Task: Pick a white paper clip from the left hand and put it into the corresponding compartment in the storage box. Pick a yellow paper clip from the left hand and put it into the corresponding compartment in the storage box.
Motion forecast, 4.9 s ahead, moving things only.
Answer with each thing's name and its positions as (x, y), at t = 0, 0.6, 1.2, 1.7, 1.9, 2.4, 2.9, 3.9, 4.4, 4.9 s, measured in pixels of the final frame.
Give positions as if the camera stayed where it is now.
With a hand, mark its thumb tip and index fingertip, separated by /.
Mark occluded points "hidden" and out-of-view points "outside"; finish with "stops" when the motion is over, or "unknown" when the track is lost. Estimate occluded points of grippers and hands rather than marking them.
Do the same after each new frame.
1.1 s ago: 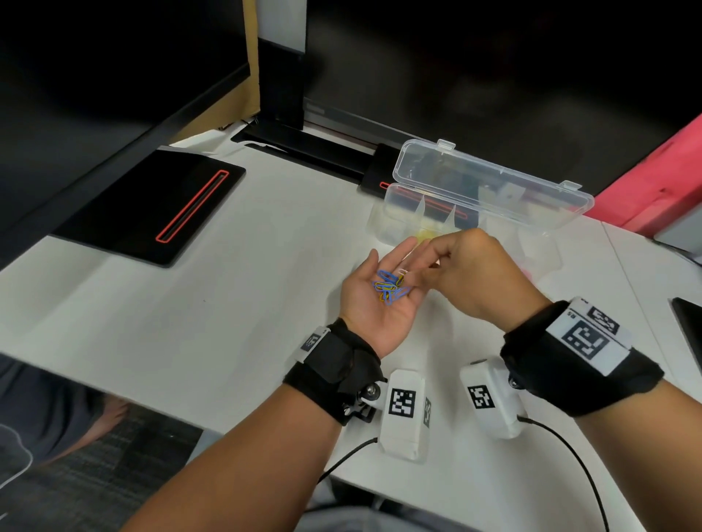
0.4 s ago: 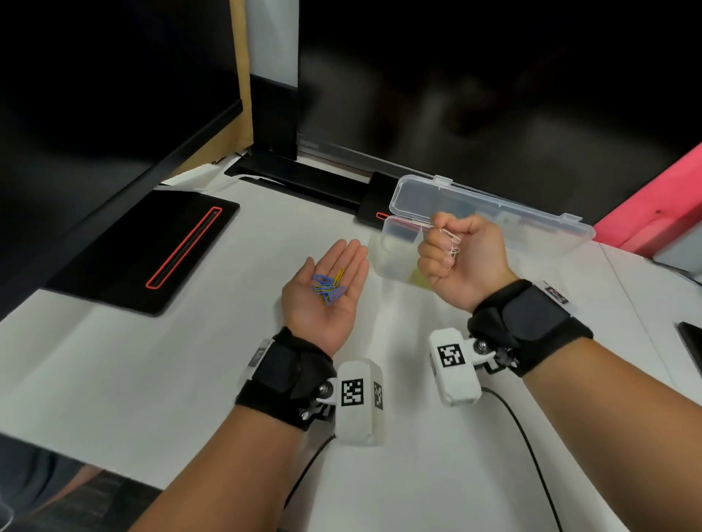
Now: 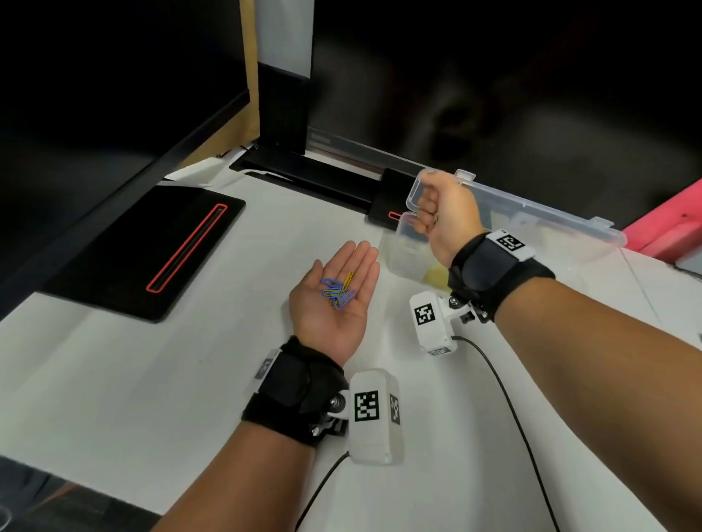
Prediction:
yellow paper clips: (344, 283) (347, 282) (381, 299) (419, 330) (382, 342) (367, 336) (373, 325) (387, 321) (378, 326) (374, 335)
blue paper clips: (337, 292) (340, 291) (373, 305) (390, 349) (384, 349) (370, 340) (372, 332) (385, 326) (378, 316) (378, 320)
left hand: (326, 263)/(360, 251) (325, 258)/(362, 246) (347, 265)/(399, 266) (372, 309)/(422, 303) (371, 315)/(416, 312) (361, 305)/(405, 302) (362, 303)/(406, 295) (368, 291)/(414, 282) (364, 291)/(407, 283) (362, 294)/(404, 286)
right hand: (423, 181)/(437, 196) (417, 186)/(420, 205) (393, 301)/(383, 289) (434, 342)/(427, 344) (463, 336)/(445, 321) (389, 344)/(388, 345) (374, 342)/(378, 339) (397, 335)/(381, 326) (374, 322)/(375, 319) (378, 342)/(359, 339)

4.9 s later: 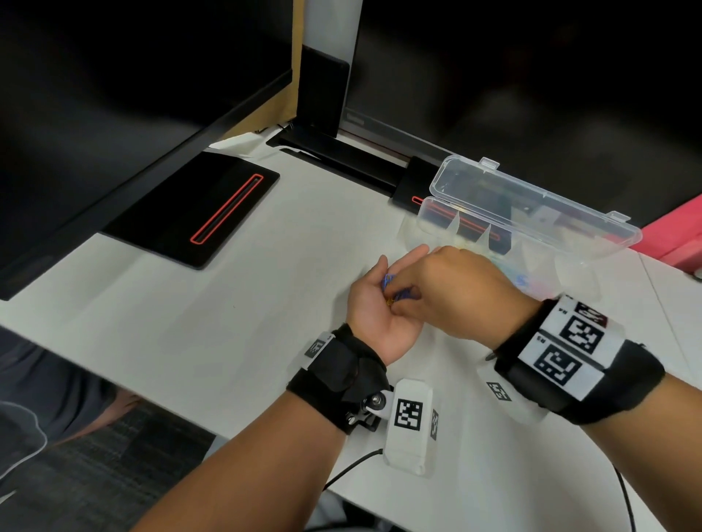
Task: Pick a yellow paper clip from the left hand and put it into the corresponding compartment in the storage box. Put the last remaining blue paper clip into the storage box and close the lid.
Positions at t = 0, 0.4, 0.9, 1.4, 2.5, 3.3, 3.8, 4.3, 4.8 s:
yellow paper clips: (391, 301) (456, 301) (545, 302) (474, 242) hidden hidden hidden hidden hidden
blue paper clips: (395, 289) (393, 295) (422, 294) (402, 275) (401, 272) (406, 277) (536, 253) hidden hidden
clear plastic storage box with hinged lid: (519, 230) (519, 230) (519, 230) (519, 230) (519, 230) (519, 230) (519, 230) (519, 241) (494, 258)
left hand: (382, 264)/(422, 259) (384, 262)/(424, 255) (425, 266)/(457, 259) (398, 243)/(435, 236) (386, 248)/(424, 239) (386, 253)/(420, 246) (478, 197)/(494, 187) (500, 164)/(522, 129) (471, 237)/(458, 244)
right hand: (394, 302)/(377, 300) (394, 280)/(388, 278) (535, 288)/(548, 302) (488, 163)/(499, 190) (406, 282)/(390, 265) (408, 277)/(396, 283) (542, 263)/(535, 261) (548, 258)/(542, 258) (579, 287)/(560, 265)

